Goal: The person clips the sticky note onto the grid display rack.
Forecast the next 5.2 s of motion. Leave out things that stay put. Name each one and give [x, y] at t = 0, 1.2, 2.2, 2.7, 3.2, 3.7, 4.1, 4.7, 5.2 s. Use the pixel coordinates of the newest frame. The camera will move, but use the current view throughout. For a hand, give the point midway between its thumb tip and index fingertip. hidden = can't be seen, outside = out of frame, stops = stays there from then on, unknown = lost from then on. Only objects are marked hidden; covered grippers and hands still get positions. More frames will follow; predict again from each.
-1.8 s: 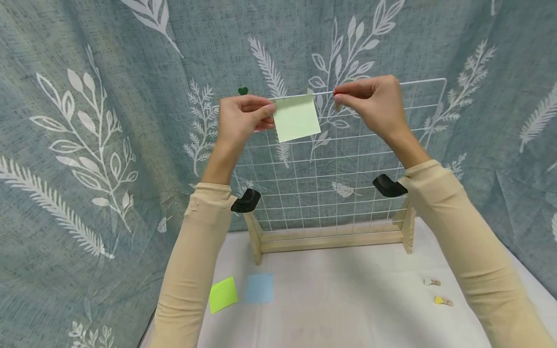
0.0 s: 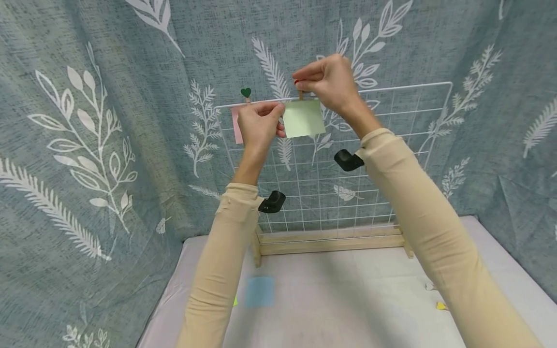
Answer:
left hand: [273, 107] [273, 106] [282, 131] [282, 140] [288, 148] [279, 179] [276, 202] [270, 223] [266, 241]
right hand: [284, 84] [284, 89] [316, 121] [344, 168] [361, 195] [368, 220] [372, 231] [373, 248] [386, 265]

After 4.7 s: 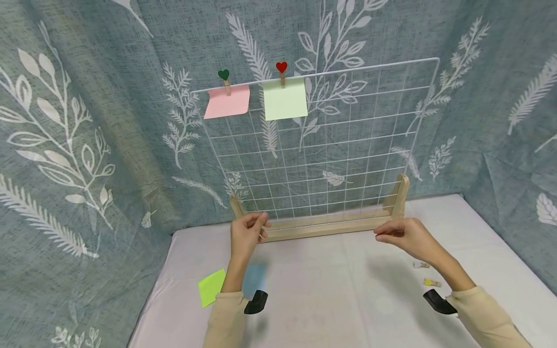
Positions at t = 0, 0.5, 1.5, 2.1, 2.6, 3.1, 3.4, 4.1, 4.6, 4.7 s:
light blue sticky note: [254, 278] [254, 278] [254, 278] [254, 278] [256, 277] [257, 273] [260, 269] [270, 266] [277, 257] [279, 254]
yellow heart clothespin: [432, 283] [432, 283] [432, 283] [429, 280] [415, 273] [404, 256] [398, 255] [398, 246] [401, 238] [400, 238]
left hand: [258, 214] [255, 232] [233, 264] [232, 266] [233, 270] [233, 270] [235, 265] [244, 256] [249, 247] [250, 244]
right hand: [361, 234] [374, 250] [409, 279] [406, 281] [393, 276] [385, 255] [382, 254] [378, 242] [380, 234] [379, 235]

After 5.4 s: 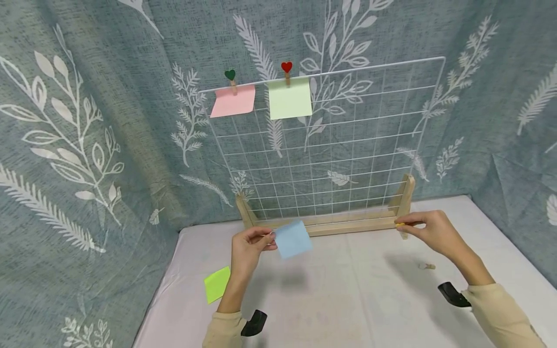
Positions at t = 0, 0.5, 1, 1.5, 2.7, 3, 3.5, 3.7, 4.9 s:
light blue sticky note: [292, 240] [299, 224] [299, 207] [295, 183] [339, 145] [345, 134] [347, 125] [348, 126] [350, 103]
yellow heart clothespin: [401, 227] [399, 219] [396, 210] [391, 180] [385, 132] [385, 115] [392, 103] [395, 100] [368, 75]
left hand: [264, 231] [269, 215] [269, 200] [263, 176] [305, 131] [312, 120] [313, 113] [315, 112] [315, 93]
right hand: [382, 224] [380, 214] [378, 205] [373, 180] [366, 131] [368, 114] [373, 101] [376, 95] [352, 69]

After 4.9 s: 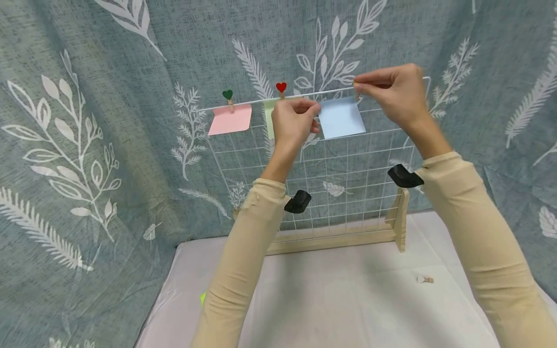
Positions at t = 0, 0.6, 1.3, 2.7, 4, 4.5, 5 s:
light blue sticky note: [341, 117] [342, 106] [341, 104] [337, 111] stops
yellow heart clothespin: [357, 91] [339, 81] [332, 80] stops
left hand: [308, 108] [307, 102] [307, 99] [308, 111] [317, 128] [319, 139] [313, 163]
right hand: [342, 85] [324, 76] [318, 76] [340, 75] [350, 99] [345, 124] [345, 155]

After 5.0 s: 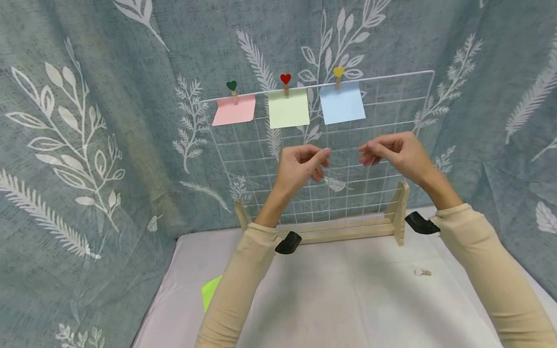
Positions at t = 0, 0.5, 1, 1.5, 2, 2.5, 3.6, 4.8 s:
left hand: [317, 156] [309, 169] [302, 184] [289, 197] [264, 215] [257, 234] [226, 267] [198, 286]
right hand: [349, 149] [365, 170] [378, 181] [378, 196] [378, 211] [389, 222] [399, 242] [400, 257]

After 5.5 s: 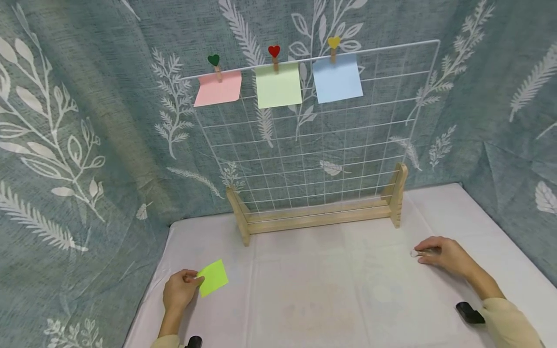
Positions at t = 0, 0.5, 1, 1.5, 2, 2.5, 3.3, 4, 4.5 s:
neon green sticky note: [212, 277] [212, 279] [218, 277] [220, 281] [222, 281] [232, 269] [265, 248] [296, 223] [323, 202]
white heart clothespin: [418, 253] [412, 252] [415, 235] [418, 225] [420, 218] [425, 198] [426, 181] [424, 171] [421, 163]
left hand: [191, 273] [190, 272] [196, 265] [199, 262] [204, 256] [213, 240] [241, 217] [273, 197] [297, 182]
right hand: [399, 252] [393, 248] [396, 229] [397, 217] [400, 210] [405, 191] [405, 176] [403, 164] [400, 155]

